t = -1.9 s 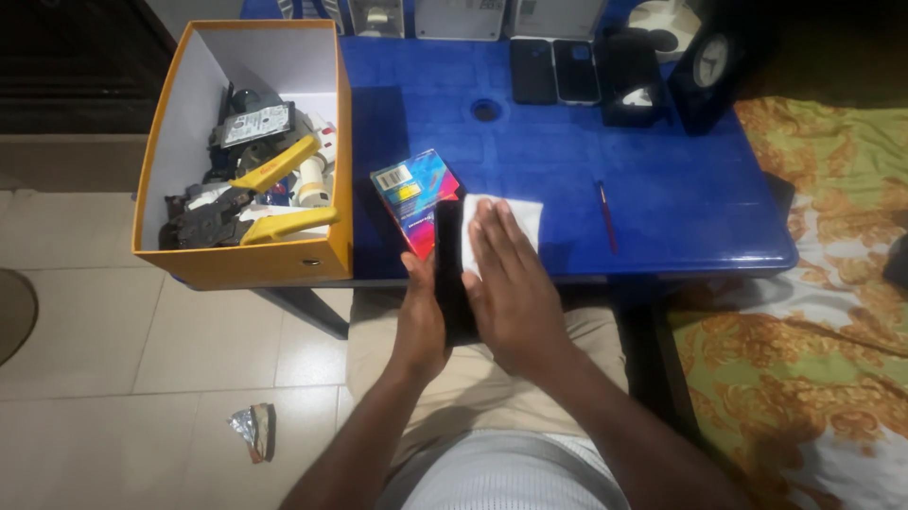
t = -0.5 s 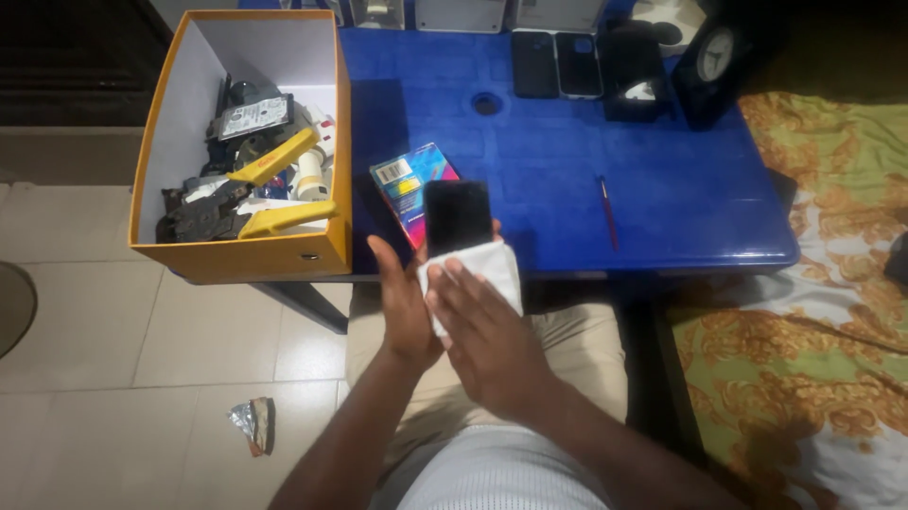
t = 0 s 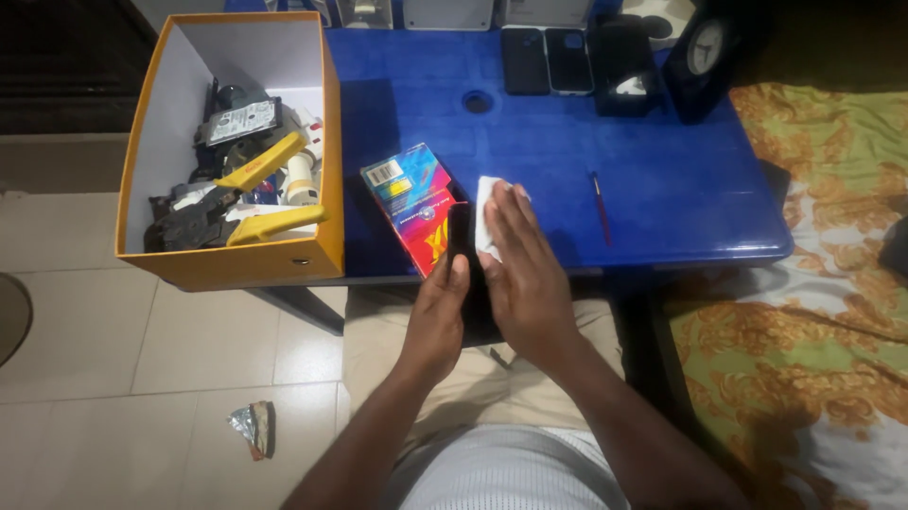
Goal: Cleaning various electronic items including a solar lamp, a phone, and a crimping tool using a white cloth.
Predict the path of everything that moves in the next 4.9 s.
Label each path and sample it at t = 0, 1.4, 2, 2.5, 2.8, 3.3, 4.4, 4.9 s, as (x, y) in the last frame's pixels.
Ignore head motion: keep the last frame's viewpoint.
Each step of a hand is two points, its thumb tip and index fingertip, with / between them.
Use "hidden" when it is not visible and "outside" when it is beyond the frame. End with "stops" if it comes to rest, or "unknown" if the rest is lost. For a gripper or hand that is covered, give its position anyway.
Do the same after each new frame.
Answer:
dark blue smartphone: (467, 262) (467, 306) (480, 328) (457, 278) (458, 258) (456, 260) (456, 289) (453, 271)
white cloth: (490, 217) (492, 250) (510, 235) (495, 252) (484, 258) (487, 245) (499, 241) (495, 242)
left hand: (452, 257)/(480, 240) (457, 277)/(479, 259) (457, 277)/(496, 287) (436, 267)/(463, 257) (447, 263)/(479, 268) (444, 253)/(454, 224) (432, 246)/(467, 229) (416, 245)/(438, 223)
right hand: (486, 254)/(486, 202) (452, 329)/(466, 231) (459, 331)/(474, 215) (444, 362)/(472, 237) (453, 344)/(490, 225) (461, 329)/(490, 215) (440, 342)/(466, 225) (458, 301)/(460, 247)

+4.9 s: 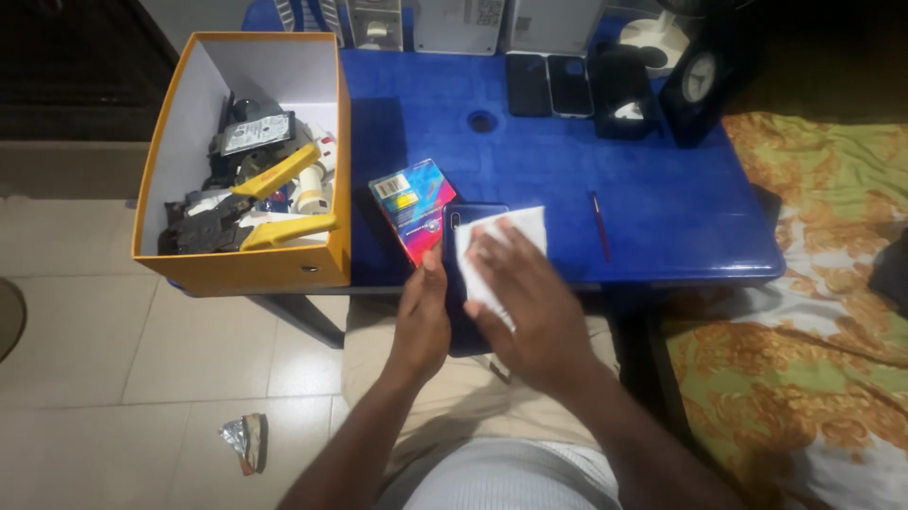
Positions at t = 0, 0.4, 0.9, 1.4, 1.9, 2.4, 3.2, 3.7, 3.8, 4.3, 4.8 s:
dark blue smartphone: (458, 283) (448, 253) (457, 241) (453, 255) (455, 241) (437, 243) (498, 285) (449, 246) (446, 243) (459, 262) (491, 270)
white cloth: (501, 255) (482, 297) (489, 279) (488, 294) (481, 283) (484, 291) (534, 247) (489, 308) (491, 308) (506, 306) (487, 375)
left hand: (424, 257)/(445, 236) (397, 243)/(431, 218) (422, 253)/(457, 249) (412, 250)/(445, 235) (395, 263)/(455, 258) (425, 241)/(434, 222) (506, 289)/(492, 241) (439, 243)/(434, 213) (437, 246)/(434, 218) (490, 274)/(476, 210) (537, 331)/(479, 212)
right hand: (464, 312)/(467, 260) (455, 338)/(476, 280) (465, 328)/(453, 284) (471, 324)/(479, 276) (457, 336)/(443, 292) (489, 340)/(465, 313) (530, 248)/(539, 214) (478, 311)/(491, 288) (484, 304)/(498, 283) (503, 288)/(491, 271) (490, 327)/(478, 315)

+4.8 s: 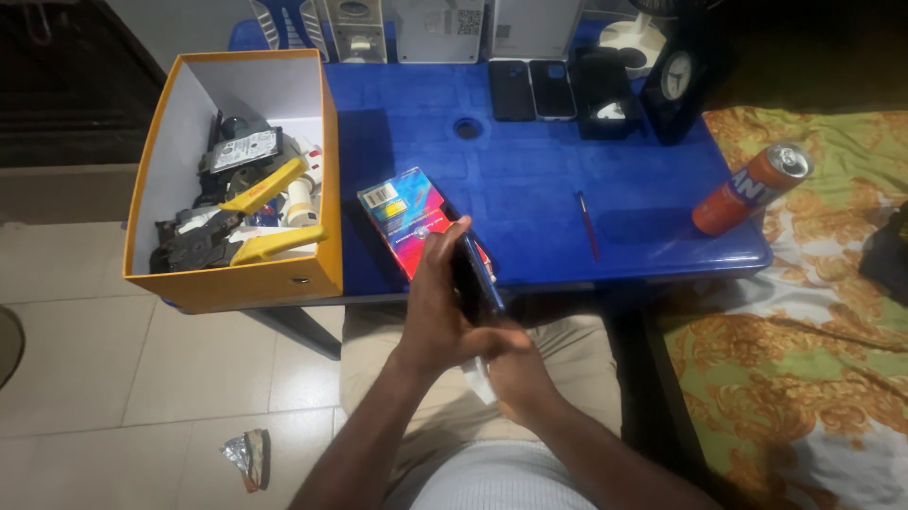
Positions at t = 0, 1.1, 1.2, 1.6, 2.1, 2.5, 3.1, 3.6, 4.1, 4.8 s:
dark blue smartphone: (478, 276) (510, 291) (510, 291) (501, 286) (498, 285) (486, 281) (490, 200) (481, 81) (471, 85) (468, 93)
white cloth: (481, 380) (543, 289) (545, 286) (526, 287) (535, 280) (544, 287) (527, 292) (514, 162) (495, 140) (490, 141)
left hand: (523, 333)/(461, 220) (504, 305)/(488, 263) (506, 308)/(493, 266) (482, 307)/(491, 266) (491, 309)/(486, 267) (487, 279)/(477, 241) (478, 204)/(470, 177) (468, 113)/(456, 84) (453, 103)/(446, 88) (447, 107)/(445, 104)
right hand: (482, 332)/(469, 321) (560, 262)/(538, 255) (567, 258)/(544, 245) (522, 278)/(522, 244) (520, 284)/(536, 259) (550, 266)/(543, 258) (517, 256)/(508, 248) (507, 123)/(506, 112) (477, 120)/(489, 103) (480, 122)/(494, 103)

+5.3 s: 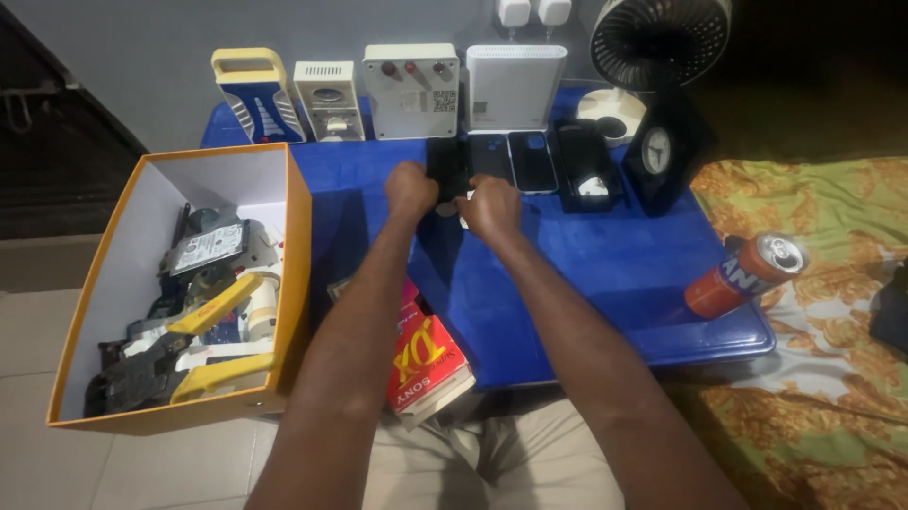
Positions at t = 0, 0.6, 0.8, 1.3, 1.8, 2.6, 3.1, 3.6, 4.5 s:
white cloth: (467, 211) (483, 222) (474, 318) (444, 453) (431, 495) (292, 363) (262, 358) (374, 342) (540, 451)
yellow-handled crimping tool: (176, 353) (176, 353) (176, 353) (176, 353) (176, 353) (176, 353) (185, 352) (255, 267) (402, 414)
left hand: (426, 182)/(424, 177) (461, 206)/(454, 194) (465, 319)/(455, 297) (418, 437)/(405, 428) (382, 451)/(394, 450) (220, 440)/(218, 437) (213, 425)/(211, 423) (251, 429)/(243, 403) (327, 454)/(429, 401)
right hand: (458, 200)/(472, 183) (477, 190)/(474, 186) (485, 271)/(468, 267) (437, 457)/(435, 411) (450, 451)/(435, 434) (255, 395)/(254, 336) (232, 377)/(237, 350) (337, 319)/(342, 310) (541, 447)/(544, 398)

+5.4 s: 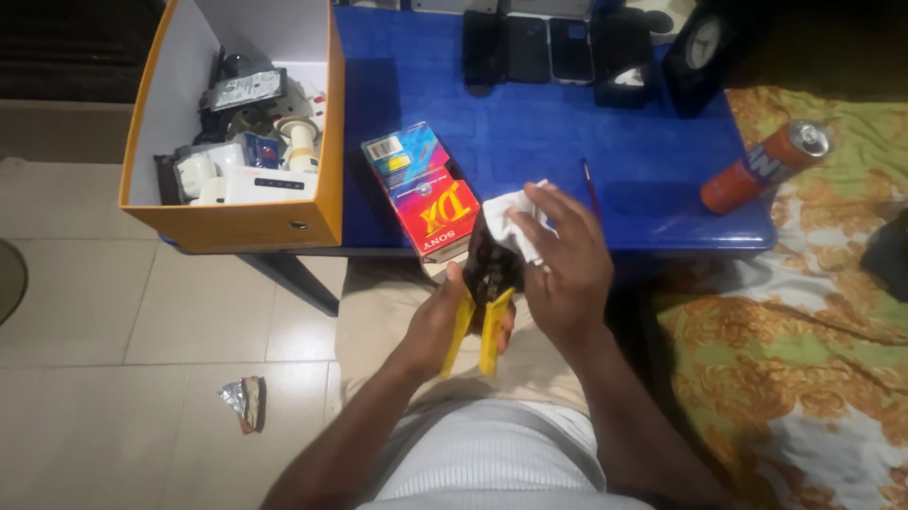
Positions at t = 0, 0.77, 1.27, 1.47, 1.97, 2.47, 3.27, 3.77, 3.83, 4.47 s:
white cloth: (516, 222) (551, 238) (533, 255) (544, 249) (521, 266) (542, 250) (556, 243) (558, 242) (554, 243) (539, 276)
left hand: (445, 265)/(507, 291) (456, 268)/(511, 298) (459, 272)/(509, 295) (466, 278)/(511, 304) (470, 281)/(508, 307) (491, 288)/(491, 272) (506, 304)/(482, 260) (512, 310)/(486, 266) (512, 310)/(488, 267) (468, 291)/(502, 287)
right hand: (522, 241)/(512, 211) (544, 250)/(538, 220) (528, 259)/(526, 234) (531, 251)/(528, 225) (518, 265)/(517, 238) (522, 260)/(523, 232) (538, 259)/(532, 227) (554, 243)/(544, 217) (559, 246)/(542, 220) (529, 250)/(532, 218)

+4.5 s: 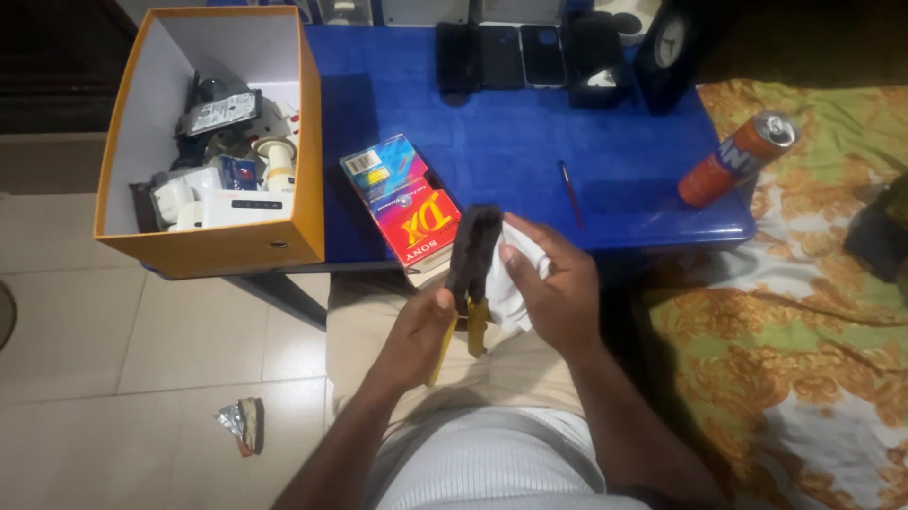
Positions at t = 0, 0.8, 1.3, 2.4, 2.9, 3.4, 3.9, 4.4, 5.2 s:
white cloth: (515, 276) (508, 289) (523, 263) (520, 253) (511, 268) (491, 301) (489, 297) (504, 274) (498, 295)
yellow-handled crimping tool: (468, 286) (452, 290) (476, 306) (470, 309) (467, 316) (455, 308) (444, 298) (457, 310) (433, 292)
left hand: (445, 296)/(482, 290) (417, 268)/(444, 251) (449, 277)/(476, 262) (437, 298)/(494, 288) (440, 297)/(494, 292) (428, 292)/(472, 289) (407, 279)/(458, 276) (426, 290)/(475, 284) (392, 267)/(447, 255)
right hand: (504, 252)/(505, 219) (504, 277)/(497, 257) (517, 250)/(510, 230) (520, 255)/(508, 232) (501, 283)/(488, 261) (482, 311)/(472, 293) (489, 301)/(477, 277) (504, 282)/(493, 256) (496, 304)/(480, 292)

